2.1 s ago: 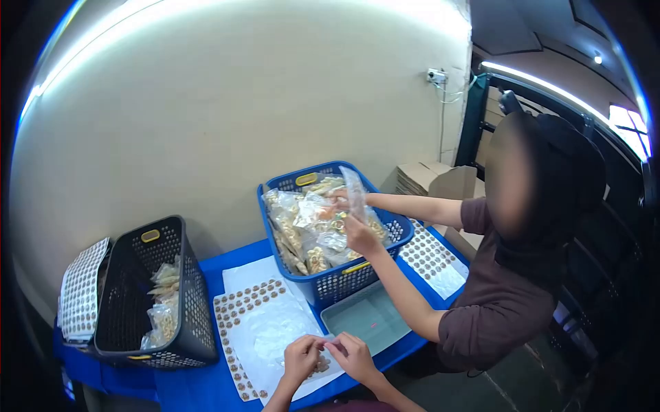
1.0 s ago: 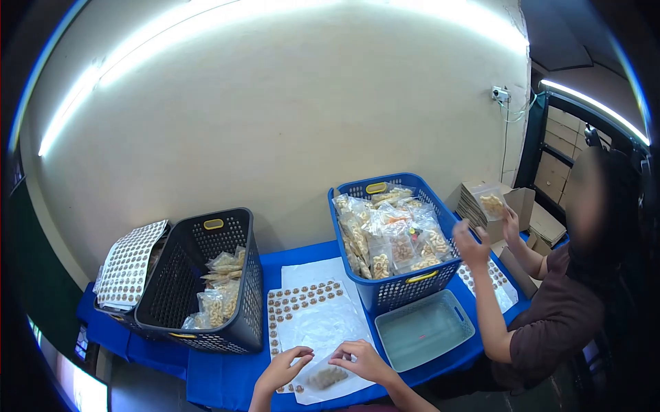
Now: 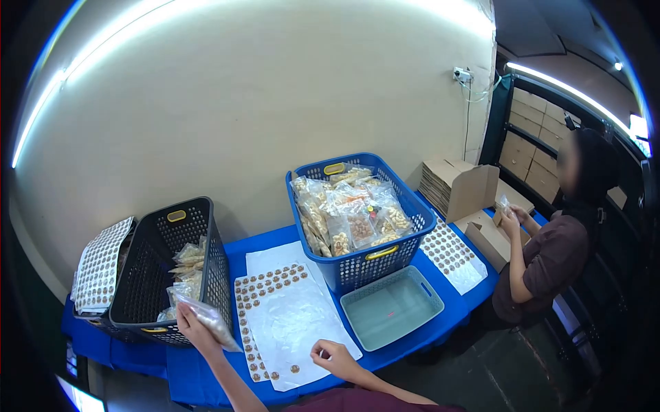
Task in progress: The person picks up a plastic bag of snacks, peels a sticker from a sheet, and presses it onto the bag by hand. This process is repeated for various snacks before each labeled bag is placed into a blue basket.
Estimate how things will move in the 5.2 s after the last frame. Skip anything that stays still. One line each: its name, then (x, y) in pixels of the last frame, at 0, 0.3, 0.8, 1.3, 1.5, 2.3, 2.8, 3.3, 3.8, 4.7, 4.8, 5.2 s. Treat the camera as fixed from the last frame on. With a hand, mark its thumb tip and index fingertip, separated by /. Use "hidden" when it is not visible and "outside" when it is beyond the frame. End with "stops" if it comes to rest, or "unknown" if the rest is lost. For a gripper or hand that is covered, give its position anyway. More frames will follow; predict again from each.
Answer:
clear bag of white oval snacks: (209, 322) (260, 333) (327, 324) (329, 314) (342, 316) (401, 210) (376, 242) stops
clear bag of white oval snacks: hidden hidden hidden hidden hidden hidden hidden hidden hidden (179, 242) (169, 230) (219, 313)
left hand: (177, 304)/(190, 302) (251, 303)/(253, 308) (314, 318)/(315, 310) (337, 327)/(340, 327) (349, 331)/(343, 341) (250, 339)/(252, 333) (197, 300)/(200, 295) (173, 256)/(173, 254) (176, 256)/(174, 254) (173, 241)/(171, 235) (163, 231)/(161, 228) (193, 315)/(188, 314)
right hand: (311, 356)/(314, 354) (309, 353)/(306, 355) (347, 340)/(345, 346) (351, 337)/(347, 334) (355, 339)/(350, 334) (396, 231)/(385, 235) (293, 329)/(290, 326) (282, 326)/(281, 323) (284, 351)/(284, 347) (299, 360)/(302, 357) (294, 357)/(296, 354) (215, 333)/(218, 322)

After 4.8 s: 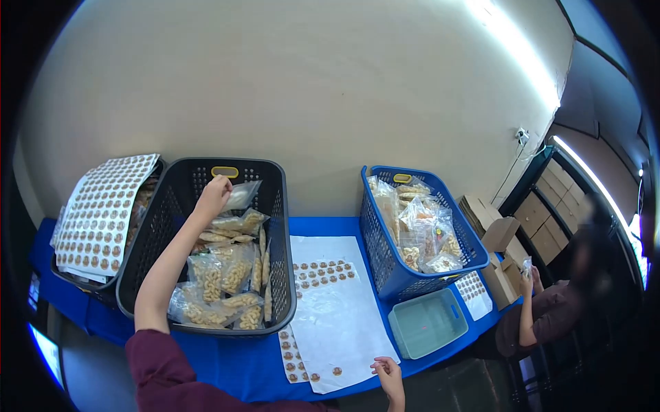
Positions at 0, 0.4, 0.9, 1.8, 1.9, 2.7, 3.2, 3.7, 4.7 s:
clear bag of white oval snacks: (239, 196) (348, 329) (337, 343) (213, 285) (210, 284) (202, 286) stops
left hand: (229, 195)/(227, 189) (310, 333)/(304, 332) (338, 360)/(337, 345) (215, 296)/(210, 282) (217, 297)/(210, 279) (211, 299)/(198, 284) stops
right hand: (375, 365)/(374, 361) (334, 352)/(333, 337) (347, 360)/(337, 357) (339, 367)/(358, 354) (327, 350)/(337, 336) (311, 305)/(314, 300) stops

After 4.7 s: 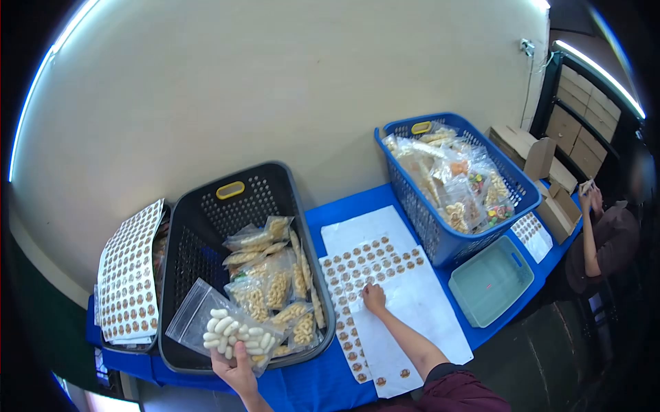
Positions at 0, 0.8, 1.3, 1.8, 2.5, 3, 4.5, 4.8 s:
clear bag of white oval snacks: (227, 330) (226, 328) (214, 339) (446, 302) (495, 268) (491, 269) (494, 274) (493, 283)
round brown sticker: hidden (365, 305) (410, 296) (480, 275) (500, 273) (497, 275) (495, 281) (495, 291)
left hand: (238, 344)/(219, 329) (241, 338)/(221, 327) (221, 345)/(205, 337) (451, 313)/(444, 304) (490, 276)/(485, 271) (496, 278)/(488, 271) (485, 279)/(486, 276) (491, 287)/(489, 283)
right hand: (363, 294)/(365, 290) (366, 302)/(367, 301) (429, 337)/(427, 314) (479, 279)/(480, 274) (510, 267)/(508, 259) (503, 268)/(502, 255) (506, 273)/(497, 270) (504, 285)/(502, 283)

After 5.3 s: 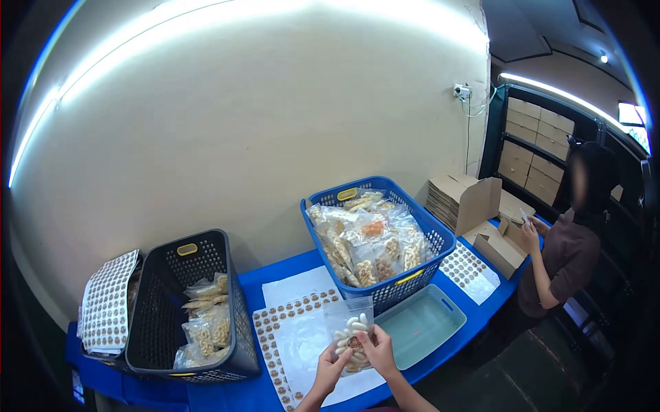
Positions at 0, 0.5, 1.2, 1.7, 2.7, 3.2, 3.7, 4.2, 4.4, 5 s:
clear bag of white oval snacks: (352, 333) (328, 364) (289, 372) (295, 381) (320, 374) (330, 356) (329, 352) (325, 342) (329, 336) (364, 321)
round brown sticker: (355, 343) (330, 371) (293, 379) (298, 388) (321, 381) (331, 363) (331, 355) (330, 346) (336, 340) (367, 329)
left hand: (351, 351)/(347, 339) (327, 379)/(327, 368) (287, 381)/(291, 373) (296, 393)/(298, 382) (315, 377)/(318, 374) (331, 357)/(333, 358) (328, 353)/(330, 350) (329, 352)/(327, 345) (331, 346)/(331, 339) (360, 331)/(359, 330)
right hand: (358, 335)/(359, 337) (329, 365)/(337, 349) (297, 387)/(308, 368) (295, 384)/(308, 364) (319, 390)/(325, 378) (330, 373)/(340, 362) (334, 353)/(333, 348) (331, 333)/(325, 335) (335, 326)/(326, 327) (369, 320)/(363, 318)

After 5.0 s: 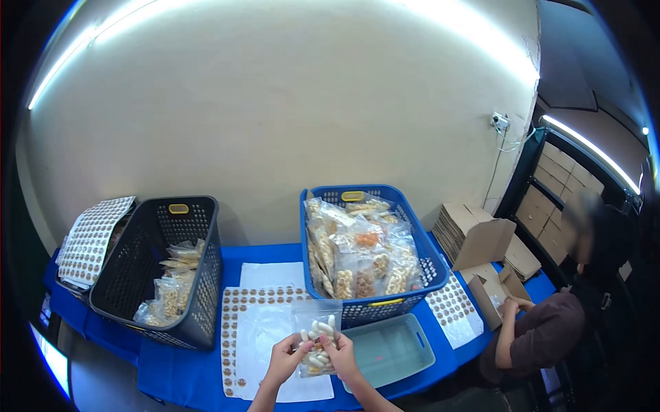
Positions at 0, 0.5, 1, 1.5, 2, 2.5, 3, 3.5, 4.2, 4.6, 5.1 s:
clear bag of white oval snacks: (318, 337) (328, 354) (325, 356) (326, 367) (320, 358) (292, 361) (292, 353) (269, 375) (210, 354) (242, 377) (266, 368)
round brown sticker: (318, 345) (332, 361) (326, 364) hidden hidden hidden hidden hidden hidden (250, 380) (272, 372)
left hand: (309, 346)/(310, 343) (328, 367)/(324, 354) (308, 351)/(311, 345) (324, 354)/(325, 355) (319, 339)/(317, 347) (288, 338)/(289, 347) (296, 369)/(293, 349) (268, 360)/(271, 357) (180, 328)/(189, 333) (222, 340)/(231, 348) (262, 336)/(282, 332)
right hand: (322, 337)/(318, 333) (335, 352)/(332, 347) (324, 366)/(326, 356) (336, 361)/(344, 354) (323, 369)/(334, 373) (301, 377)/(309, 377) (293, 359)/(292, 361) (271, 361)/(277, 354) (269, 385)/(274, 383) (267, 398)/(260, 400) (296, 386)/(288, 392)

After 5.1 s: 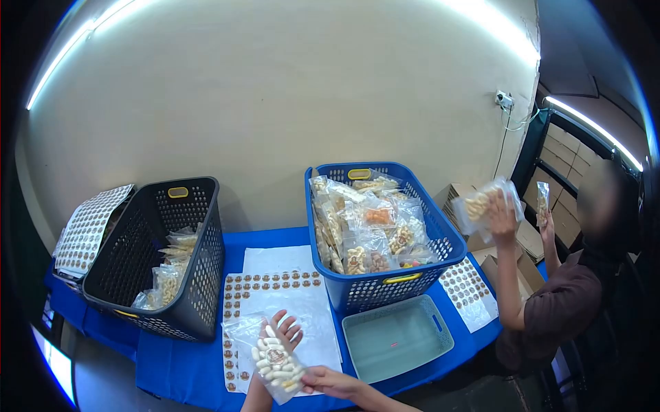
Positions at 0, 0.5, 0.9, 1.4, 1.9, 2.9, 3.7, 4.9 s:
clear bag of white oval snacks: (270, 357) (296, 367) (327, 305) (384, 244) (384, 244) hidden hidden hidden
round brown sticker: (276, 360) (291, 379) (313, 319) hidden hidden hidden hidden hidden
black plastic basket with yellow handles: (159, 257) (159, 257) (159, 257) (159, 257) (147, 260) (134, 281) (146, 278) (151, 260)
clear bag of white oval snacks: hidden hidden hidden hidden hidden (164, 249) (173, 243) (262, 332)
left hand: (265, 319)/(288, 313) (287, 377)/(287, 362) (238, 362)/(237, 349) (232, 374)/(237, 371) (157, 311)/(152, 311) (165, 344)/(154, 338) (190, 358)/(183, 349) (237, 357)/(229, 345)
right hand: (305, 376)/(296, 384) (288, 389)/(284, 387) (308, 330)/(310, 316) (398, 250)/(411, 244) (398, 253)/(397, 257) (159, 232)/(158, 226) (189, 239)/(188, 235) (289, 353)/(287, 347)

